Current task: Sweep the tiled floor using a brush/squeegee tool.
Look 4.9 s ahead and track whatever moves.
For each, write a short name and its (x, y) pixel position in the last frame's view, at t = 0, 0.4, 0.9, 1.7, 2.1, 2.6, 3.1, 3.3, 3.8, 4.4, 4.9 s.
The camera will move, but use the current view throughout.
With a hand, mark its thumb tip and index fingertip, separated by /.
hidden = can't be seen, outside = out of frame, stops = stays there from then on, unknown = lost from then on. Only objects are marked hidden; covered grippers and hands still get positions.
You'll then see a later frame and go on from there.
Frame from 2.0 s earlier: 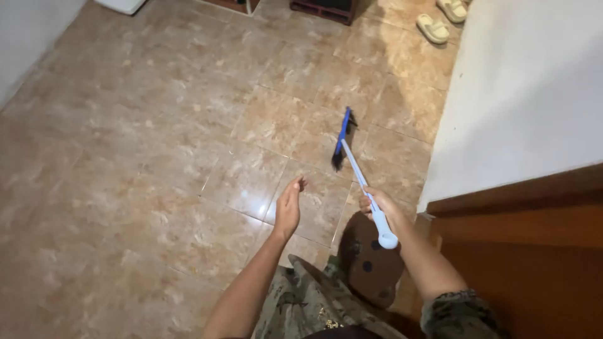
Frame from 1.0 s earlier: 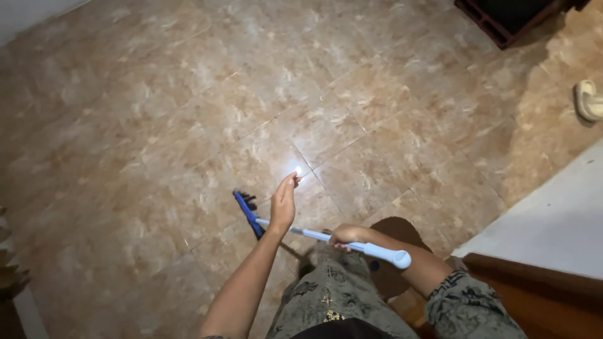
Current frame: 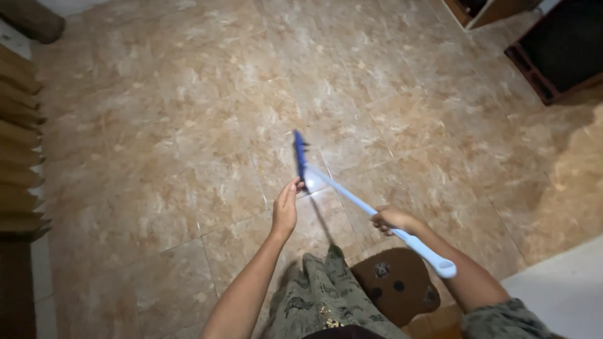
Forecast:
blue broom with light blue handle: (351, 197) (308, 190) (415, 171) (266, 150) (341, 124) (332, 97) (309, 77) (362, 75) (398, 71) (293, 40) (369, 33)
left hand: (293, 186)/(298, 179) (286, 177)/(290, 170) (305, 161)/(309, 154) (248, 116)/(254, 112) (244, 98)/(252, 95) (261, 73)/(268, 72) (285, 42)/(290, 42) (301, 36)/(306, 37) (316, 17)/(321, 18) outside outside
right hand: (371, 218)/(373, 220) (322, 198)/(325, 202) (425, 186)/(429, 191) (279, 160)/(281, 162) (358, 134)/(363, 140) (343, 115)/(344, 116) (322, 88)/(323, 89) (377, 85)/(380, 88) (402, 87)/(404, 90) (301, 48)/(302, 50) (381, 44)/(381, 46)

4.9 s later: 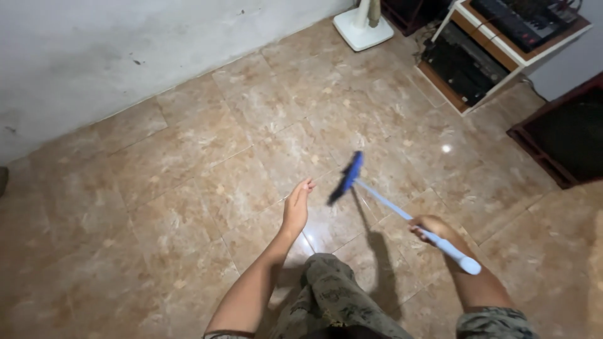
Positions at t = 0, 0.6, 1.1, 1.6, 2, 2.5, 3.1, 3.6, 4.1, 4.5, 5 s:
blue broom with light blue handle: (392, 206) (348, 178) (334, 160) (442, 163) (366, 128) (332, 108) (399, 118) (352, 77) (442, 109) (439, 97) (396, 48)
left hand: (305, 186)/(309, 179) (298, 147)/(304, 140) (313, 131)/(317, 127) (340, 106)/(344, 102) (330, 76)/(335, 75) (309, 59)/(315, 60) (330, 46)/(337, 48) (356, 28)/(360, 34) (393, 24)/(398, 29) (404, 24)/(410, 29) (408, 7)/(412, 11)
right hand: (410, 221)/(412, 227) (366, 198)/(364, 197) (346, 169)/(350, 173) (451, 179)/(454, 181) (383, 144)/(377, 143) (344, 119)/(346, 122) (400, 132)/(401, 135) (361, 88)/(361, 91) (457, 121)/(456, 126) (443, 110)/(442, 114) (404, 57)/(404, 63)

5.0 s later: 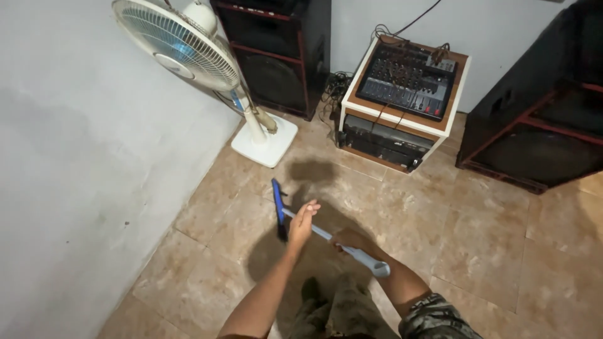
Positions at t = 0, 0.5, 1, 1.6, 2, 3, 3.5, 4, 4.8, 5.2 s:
blue broom with light blue handle: (320, 233) (412, 249) (360, 217) (404, 231) (462, 269) (511, 305) (482, 253) (493, 242) (488, 188) (507, 173)
left hand: (309, 207)/(315, 201) (318, 196)/(325, 191) (322, 193)/(328, 188) (355, 202)/(361, 199) (397, 208)/(403, 205) (442, 217)/(447, 216) (440, 201)/(446, 200) (461, 164)/(467, 166) (463, 145)/(467, 149) (481, 128)/(482, 132)
right hand: (336, 241)/(339, 247) (430, 266)/(435, 275) (375, 236)/(378, 240) (423, 248)/(423, 253) (463, 285)/(463, 288) (528, 330)/(521, 329) (490, 276)/(490, 281) (504, 259)/(501, 264) (500, 207)/(497, 210) (513, 191)/(513, 194)

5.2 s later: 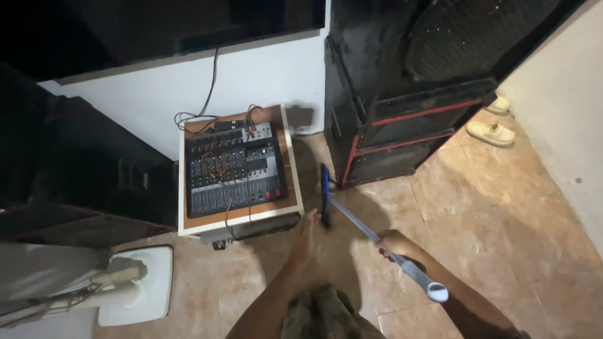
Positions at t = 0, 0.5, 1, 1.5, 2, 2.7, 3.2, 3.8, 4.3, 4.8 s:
blue broom with light blue handle: (363, 227) (327, 171) (343, 196) (365, 252) (414, 300) (373, 292) (470, 281) (410, 275) (492, 260) (456, 304)
left hand: (309, 217)/(316, 211) (300, 218)/(305, 211) (310, 227)/(318, 220) (323, 255)/(330, 245) (311, 298)/(319, 285) (347, 282)/(355, 279) (397, 268)/(401, 259) (408, 263)/(410, 254) (424, 268)/(422, 256) (445, 266)/(447, 262)
right hand: (376, 245)/(378, 247) (330, 185)/(331, 190) (348, 215)/(350, 221) (378, 273)/(379, 273) (428, 322)/(425, 321) (387, 309)/(387, 308) (478, 299)/(475, 294) (434, 296)/(430, 295) (502, 280)/(500, 281) (480, 332)/(468, 318)

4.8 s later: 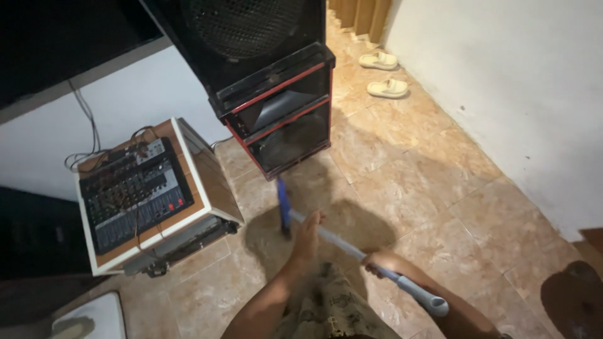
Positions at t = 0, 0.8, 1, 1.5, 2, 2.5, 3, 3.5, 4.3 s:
blue broom with light blue handle: (344, 246) (369, 240) (347, 255) (379, 278) outside outside outside outside (344, 336)
left hand: (316, 217)/(322, 212) (313, 206)/(323, 203) (319, 207)/(329, 205) (337, 226)/(348, 225) (371, 319)/(382, 322) outside (341, 299)/(351, 302) (351, 297)/(361, 303) (340, 285)/(349, 289)
right hand: (363, 262)/(357, 254) (370, 266)/(378, 255) (354, 283)/(360, 271) (376, 304)/(382, 297) outside outside outside outside (326, 326)/(324, 324)

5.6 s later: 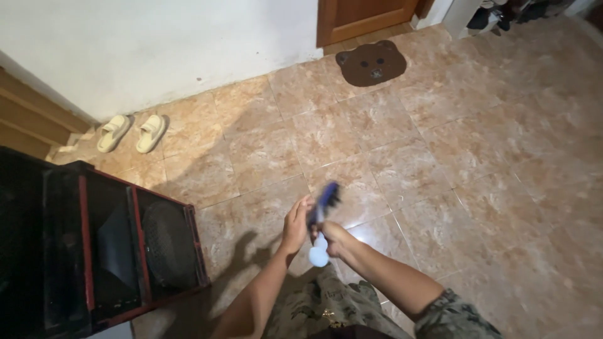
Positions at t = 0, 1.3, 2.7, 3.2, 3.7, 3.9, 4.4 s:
blue broom with light blue handle: (321, 218) (393, 169) (341, 131) (350, 93) (342, 87) (308, 91) (343, 46)
left hand: (302, 202)/(310, 196) (351, 156)/(354, 152) (311, 109)/(314, 108) (293, 96)/(297, 94) (288, 89)/(287, 85) (297, 75)/(292, 69) (292, 60)/(294, 58)
right hand: (315, 227)/(314, 226) (373, 177)/(371, 175) (333, 145)/(333, 146) (362, 100)/(369, 100) (335, 99)/(335, 100) (311, 97)/(307, 97) (352, 49)/(352, 49)

